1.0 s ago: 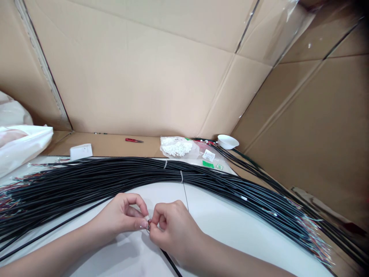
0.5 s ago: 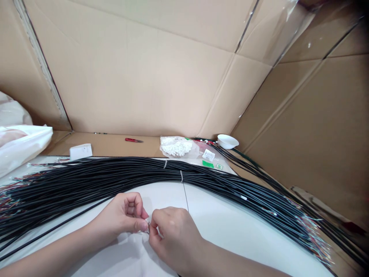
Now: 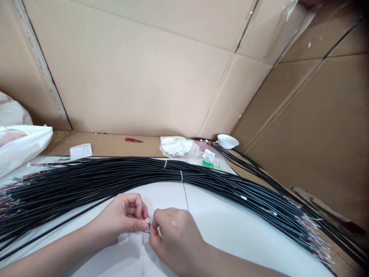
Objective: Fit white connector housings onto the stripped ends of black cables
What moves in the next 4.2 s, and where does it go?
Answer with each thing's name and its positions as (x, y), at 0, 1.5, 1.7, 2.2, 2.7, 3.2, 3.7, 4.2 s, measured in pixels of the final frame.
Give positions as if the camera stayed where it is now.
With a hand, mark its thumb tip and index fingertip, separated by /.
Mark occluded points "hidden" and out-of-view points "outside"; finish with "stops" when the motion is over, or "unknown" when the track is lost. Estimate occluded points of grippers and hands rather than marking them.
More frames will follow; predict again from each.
black cable with stripped end: (150, 226) (175, 255) (176, 256) (158, 225) (187, 271) (188, 264) (186, 264) (173, 243)
small white connector housing: (148, 221) (146, 217) (146, 218) (144, 208) (142, 206) (144, 204) stops
left hand: (150, 227)/(138, 218) (148, 223)/(136, 216) (149, 225)/(138, 217) (148, 210)/(139, 208) (145, 206)/(138, 202) (146, 206)/(143, 201) (148, 205)/(149, 205) (148, 203)/(149, 201)
right hand: (159, 224)/(155, 228) (155, 222)/(153, 225) (155, 223)/(153, 226) (151, 222)/(148, 211) (153, 216)/(150, 218) (149, 208)/(150, 209) (149, 209)/(151, 211) (151, 203)/(153, 209)

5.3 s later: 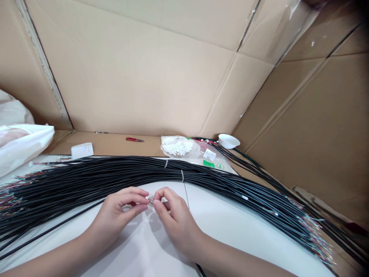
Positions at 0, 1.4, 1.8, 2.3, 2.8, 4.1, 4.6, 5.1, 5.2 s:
black cable with stripped end: (200, 269) (197, 272) (195, 272) (184, 254) (180, 251) (151, 218) (163, 225) (156, 211) (157, 209)
small white connector housing: (148, 199) (147, 198) (144, 201) (146, 211) (146, 214) (146, 213) (146, 215) (145, 202) (146, 201)
left hand: (146, 206)/(150, 206) (144, 205)/(147, 209) (147, 203)/(137, 207) (149, 217)/(149, 208) (149, 223)/(149, 212) (150, 221)/(148, 211) (150, 224)/(144, 217) (149, 209)/(147, 200) (149, 208)/(148, 197)
right hand: (156, 200)/(156, 207) (155, 200)/(156, 207) (152, 206)/(154, 211) (152, 222)/(154, 222) (152, 223)/(153, 219) (156, 217)/(153, 223) (156, 217)/(152, 223) (155, 214)/(152, 207) (156, 211)/(152, 207)

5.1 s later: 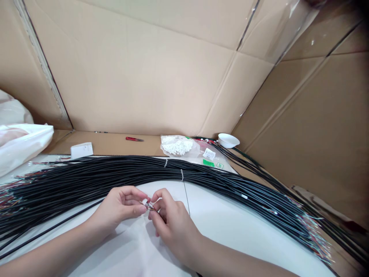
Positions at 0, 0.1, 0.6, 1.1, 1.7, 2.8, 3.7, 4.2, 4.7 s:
black cable with stripped end: (156, 210) (156, 208) (162, 210) (161, 209) (162, 207) (162, 208) (163, 216) (165, 221) (164, 222)
left hand: (149, 208)/(147, 200) (149, 207)/(148, 196) (147, 202)/(141, 198) (141, 194)/(140, 194) (145, 199)/(143, 203) (147, 197)/(147, 203) (148, 202)/(152, 200) (150, 209)/(155, 204) (150, 210)/(154, 202)
right hand: (155, 213)/(151, 206) (156, 210)/(152, 207) (155, 206)/(148, 209) (157, 206)/(153, 209) (156, 205)/(152, 207) (157, 204)/(152, 208) (152, 210)/(149, 215) (157, 211)/(155, 214) (158, 213)/(155, 216)

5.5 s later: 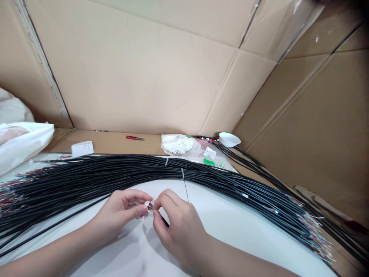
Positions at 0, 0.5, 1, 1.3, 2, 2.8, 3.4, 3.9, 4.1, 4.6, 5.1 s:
black cable with stripped end: (165, 222) (165, 222) (165, 222) (154, 210) (154, 210) (197, 273) (200, 274) (201, 276) (164, 221) (164, 220) (161, 219)
small white connector housing: (147, 204) (147, 203) (147, 203) (147, 204) (147, 204) (146, 202) (147, 203) (147, 204) (148, 206) (148, 210) (149, 211)
left hand: (149, 208)/(153, 200) (149, 208)/(153, 201) (149, 206)/(153, 200) (150, 206)/(153, 200) (150, 207)/(153, 201) (149, 202)/(151, 199) (150, 206)/(152, 201) (151, 207)/(153, 202) (151, 211)/(153, 204) (151, 218)/(154, 208) (152, 217)/(154, 209)

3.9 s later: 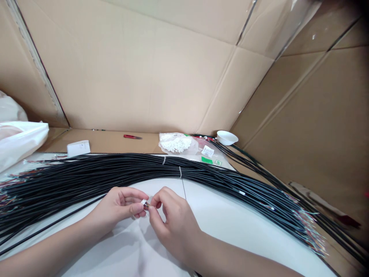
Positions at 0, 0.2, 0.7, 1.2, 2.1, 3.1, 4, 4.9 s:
black cable with stripped end: (197, 274) (160, 219) (160, 219) (157, 217) (195, 271) (183, 248) (202, 269) (198, 271)
small white connector housing: (144, 203) (144, 205) (144, 209) (145, 210) (144, 201) stops
left hand: (147, 206)/(150, 201) (147, 210)/(150, 203) (147, 216)/(151, 207) (148, 216)/(151, 208) (146, 205)/(148, 198) (146, 205)/(146, 194) (144, 202)/(147, 193) (147, 204)/(153, 202)
right hand: (155, 207)/(153, 212) (155, 210)/(154, 215) (155, 212)/(151, 219) (154, 212)/(152, 218) (151, 209)/(148, 200) (149, 200)/(151, 197) (152, 202)/(149, 205) (153, 206)/(150, 211)

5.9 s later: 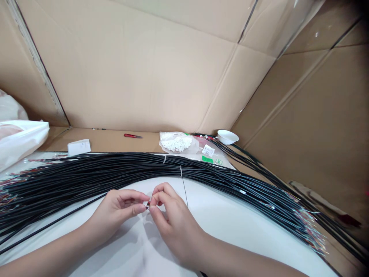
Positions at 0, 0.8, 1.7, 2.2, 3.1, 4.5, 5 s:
black cable with stripped end: (204, 274) (162, 216) (162, 216) (162, 216) (162, 218) (160, 216) (158, 216)
left hand: (147, 205)/(151, 202) (147, 209)/(150, 201) (146, 210)/(149, 202) (147, 212)/(150, 205) (147, 212)/(148, 208) (147, 216)/(148, 211) (148, 215)/(148, 210)

